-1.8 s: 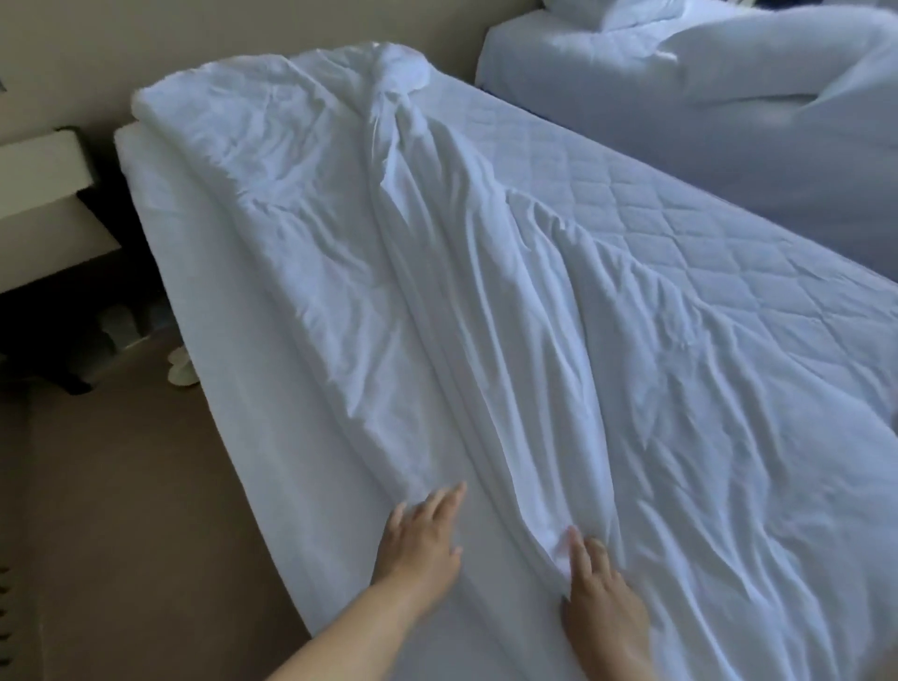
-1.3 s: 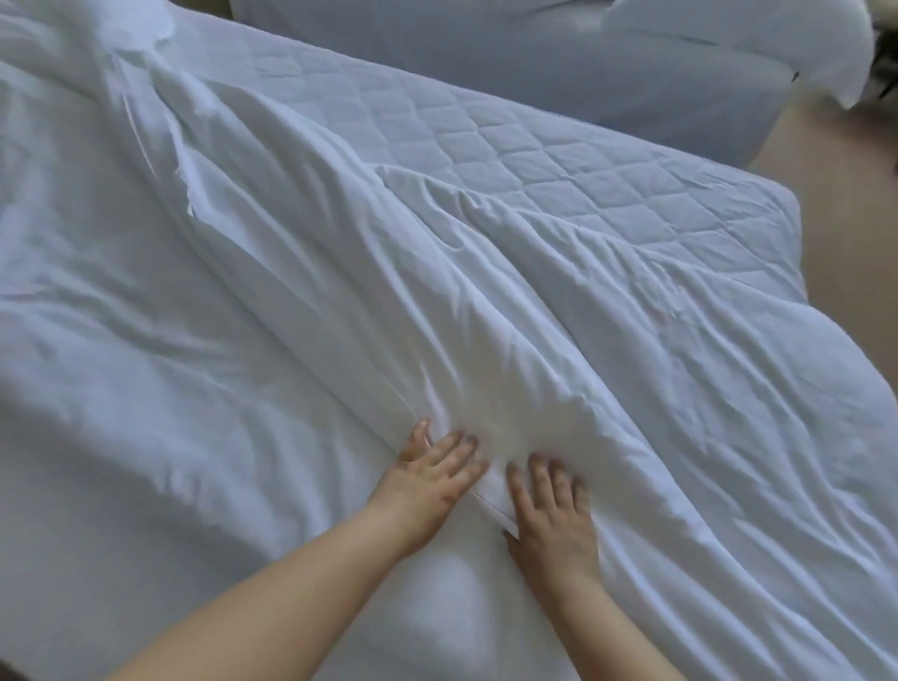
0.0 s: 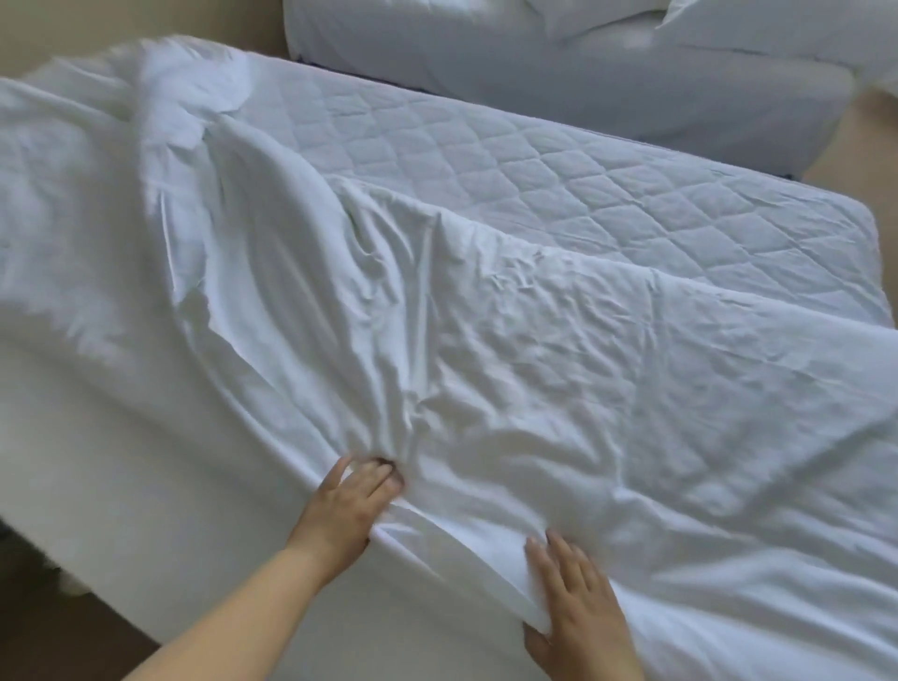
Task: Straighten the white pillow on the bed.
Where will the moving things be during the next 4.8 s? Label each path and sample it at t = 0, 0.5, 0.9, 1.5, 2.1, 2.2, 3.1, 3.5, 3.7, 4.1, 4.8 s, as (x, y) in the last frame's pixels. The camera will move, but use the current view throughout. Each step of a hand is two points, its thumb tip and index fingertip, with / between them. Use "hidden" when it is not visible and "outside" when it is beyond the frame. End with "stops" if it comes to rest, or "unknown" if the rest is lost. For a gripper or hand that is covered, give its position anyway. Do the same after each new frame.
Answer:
white duvet: (449, 393) (283, 308) (177, 270) (166, 274) (161, 217) (158, 210) (74, 203) (67, 186) (83, 186) (29, 181) (15, 158)
left hand: (355, 529)/(398, 486) (177, 326)/(207, 326) (62, 290)/(103, 299) (58, 339)/(126, 330) (102, 247)/(147, 228) (104, 228)/(143, 210) outside (31, 153)/(6, 108) (44, 147)/(44, 115) outside outside
right hand: outside/(522, 552) (252, 461)/(260, 382) (184, 369)/(180, 345) (88, 459)/(163, 381) (73, 261)/(139, 259) (68, 242)/(139, 244) outside/(33, 289) (15, 266)/(27, 269) (36, 257)/(57, 278) outside outside/(18, 213)

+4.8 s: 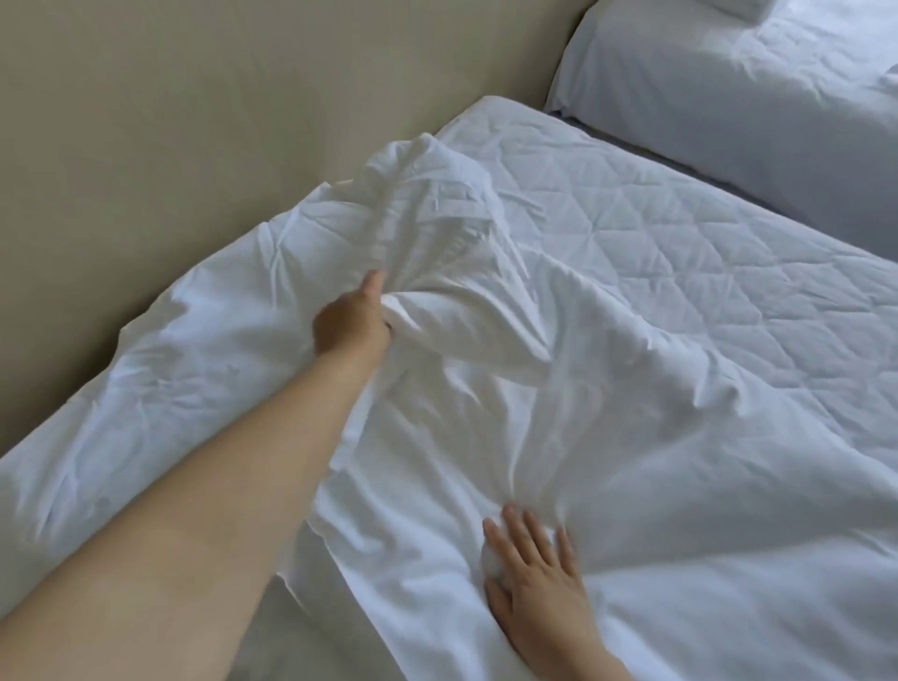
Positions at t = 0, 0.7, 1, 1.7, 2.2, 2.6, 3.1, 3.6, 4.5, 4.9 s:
white duvet: (533, 463) (449, 427) (429, 452) (423, 469) hidden outside outside outside outside outside
left hand: (372, 294)/(373, 250) (181, 374)/(73, 354) (63, 387)/(2, 381) (44, 453)/(71, 449) unknown
right hand: (485, 586)/(485, 530) (363, 615)/(391, 502) (409, 589)/(392, 584) (357, 657)/(379, 554) outside outside outside outside outside outside

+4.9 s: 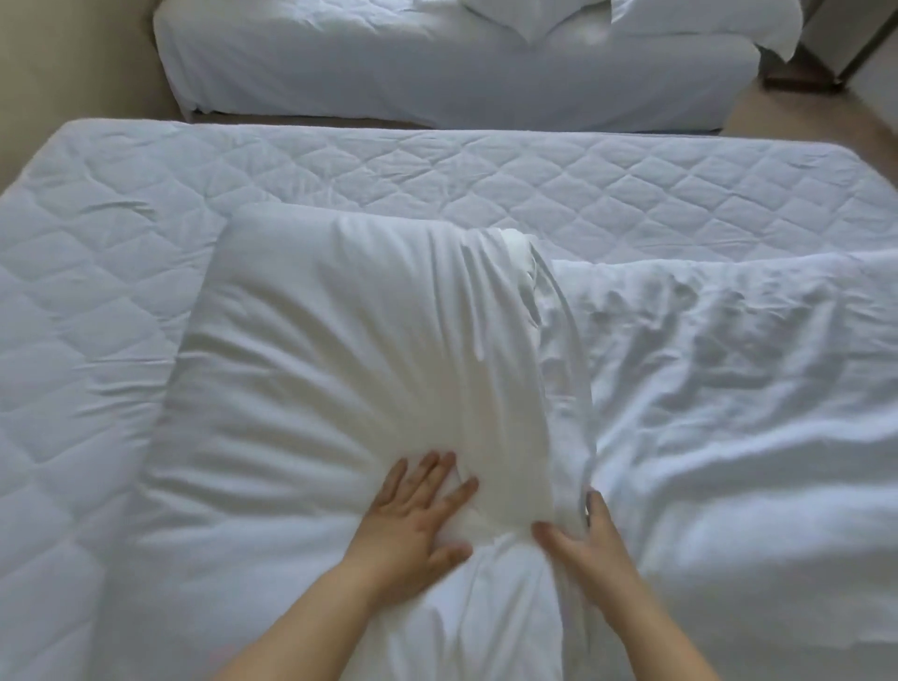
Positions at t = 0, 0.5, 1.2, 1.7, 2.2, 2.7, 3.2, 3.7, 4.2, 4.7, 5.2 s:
white duvet: (561, 449) (556, 449) (654, 421) (892, 434) outside outside outside outside (854, 461) (814, 428) (782, 447)
left hand: (467, 544)/(474, 459) (381, 492)/(371, 441) (661, 558)/(590, 448) outside outside outside outside outside outside/(894, 465) outside/(846, 432) outside
right hand: (527, 516)/(548, 475) (515, 445)/(550, 414) (752, 546)/(768, 500) outside outside outside outside outside outside outside outside

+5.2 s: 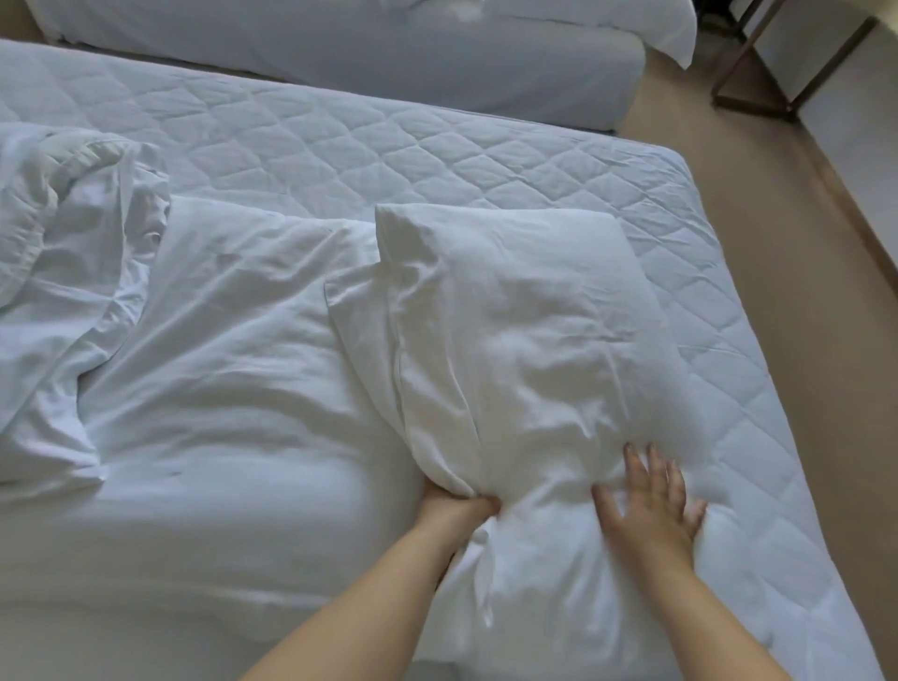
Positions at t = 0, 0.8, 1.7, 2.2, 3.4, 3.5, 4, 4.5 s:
white duvet: (309, 407) (237, 395) (210, 367) (189, 383) (171, 355) (173, 358) (231, 402) (255, 411)
left hand: (514, 499)/(464, 470) (259, 364)/(270, 366) (206, 379)/(195, 368) outside outside outside (264, 372)/(218, 353) (150, 320)/(127, 290)
right hand: (594, 478)/(627, 436) (510, 483)/(518, 421) (454, 435)/(472, 388) (342, 458)/(364, 443) (3, 396)/(91, 349) (22, 380)/(93, 327) (568, 442)/(633, 433) (545, 442)/(605, 429)

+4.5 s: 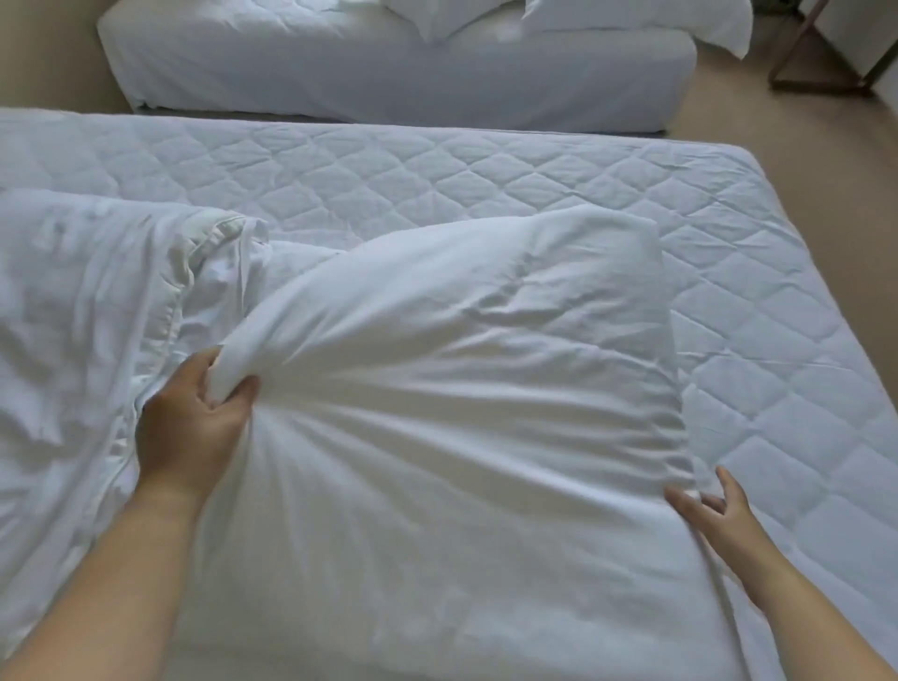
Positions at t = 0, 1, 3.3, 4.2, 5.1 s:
white duvet: (337, 449) (388, 411) outside outside outside
left hand: (254, 376)/(229, 346) (363, 274)/(355, 278) outside outside outside
right hand: (642, 482)/(703, 462) (583, 416)/(647, 390) outside outside outside

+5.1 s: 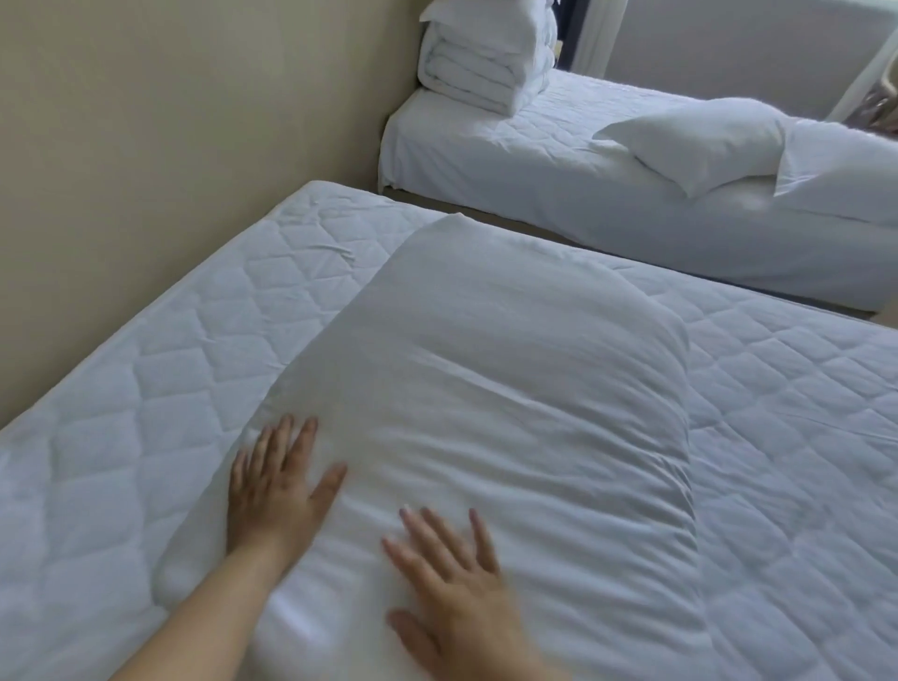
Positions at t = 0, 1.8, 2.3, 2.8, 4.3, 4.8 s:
white duvet: (463, 449) hidden hidden hidden (262, 352) (283, 329)

